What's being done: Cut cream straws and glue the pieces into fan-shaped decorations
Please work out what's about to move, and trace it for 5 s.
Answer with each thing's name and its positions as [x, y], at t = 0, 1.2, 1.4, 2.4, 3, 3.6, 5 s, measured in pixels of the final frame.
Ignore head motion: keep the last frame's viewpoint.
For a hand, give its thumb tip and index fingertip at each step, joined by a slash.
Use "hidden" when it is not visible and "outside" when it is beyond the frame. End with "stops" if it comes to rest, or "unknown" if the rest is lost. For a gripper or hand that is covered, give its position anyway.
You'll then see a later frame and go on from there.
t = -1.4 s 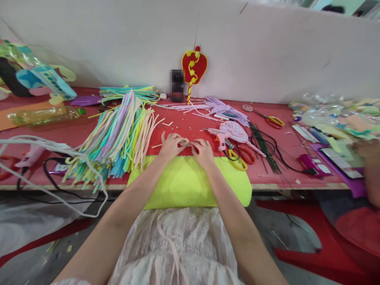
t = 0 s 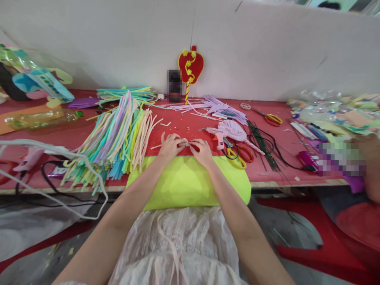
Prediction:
left hand: [184, 145]/[186, 142] [184, 145]/[186, 142] [184, 145]/[185, 142] [184, 145]/[186, 141] [184, 145]/[186, 142] [180, 143]/[179, 138] [187, 134]/[182, 141]
right hand: [191, 147]/[189, 143] [192, 145]/[190, 141] [189, 146]/[188, 143] [191, 146]/[189, 143] [196, 144]/[190, 144] [198, 143]/[194, 141] [199, 143]/[193, 141]

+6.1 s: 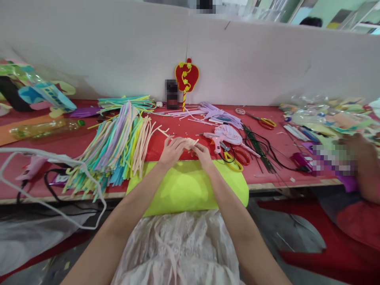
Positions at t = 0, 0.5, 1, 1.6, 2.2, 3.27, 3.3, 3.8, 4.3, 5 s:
cream fan-shaped straw decoration: [189, 143] [190, 142] [189, 143] [186, 141] [185, 141] [184, 142] [183, 142] [182, 143] [181, 143] [178, 140]
large yellow-handled scissors: [230, 160] [230, 160] [230, 160] [230, 160] [230, 160] [226, 155] [226, 155] [228, 154] [233, 153] [199, 144]
pink glue gun with orange trigger: [216, 140] [216, 140] [216, 140] [216, 140] [218, 137] [227, 133] stops
left hand: [183, 148]/[188, 145] [178, 141]/[179, 140] [178, 142]/[178, 141] [181, 145]/[180, 143] [180, 145]/[179, 143] [179, 145]/[178, 143] [179, 145]/[178, 143] [178, 144]/[177, 142] [177, 143]/[176, 142] [175, 141]/[174, 138]
right hand: [192, 146]/[190, 147] [194, 144]/[192, 146] [190, 146]/[188, 143] [190, 147]/[188, 145] [219, 145]/[223, 145] [231, 161]/[237, 155] [231, 160]/[237, 154] [232, 158]/[237, 158] [230, 155]/[236, 162] [191, 147]/[194, 146]

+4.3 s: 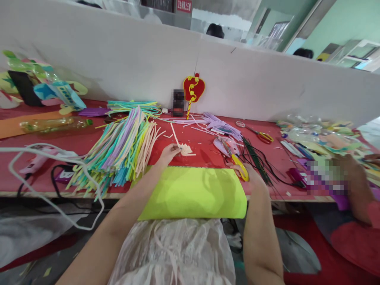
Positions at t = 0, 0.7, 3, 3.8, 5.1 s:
large yellow-handled scissors: [236, 162] [207, 152] [206, 154] [210, 151] [211, 159]
right hand: [231, 164]/[236, 171] [196, 153]/[198, 153] [193, 154]/[197, 152] [197, 150]/[199, 149] [187, 149]/[185, 148]

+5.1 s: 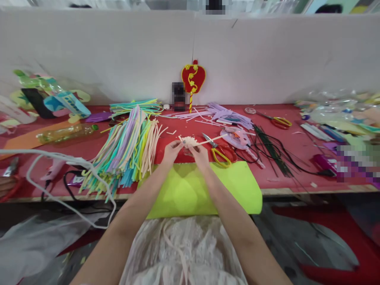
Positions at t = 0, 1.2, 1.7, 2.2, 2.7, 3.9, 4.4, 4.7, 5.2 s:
right hand: [190, 145]/[188, 144] [188, 147]/[186, 148] [187, 147]/[186, 149] [186, 148]/[186, 151] [186, 149]/[185, 151] [189, 146]/[189, 146] [189, 146]/[190, 146] [188, 146]/[189, 147] [193, 144]/[192, 144]

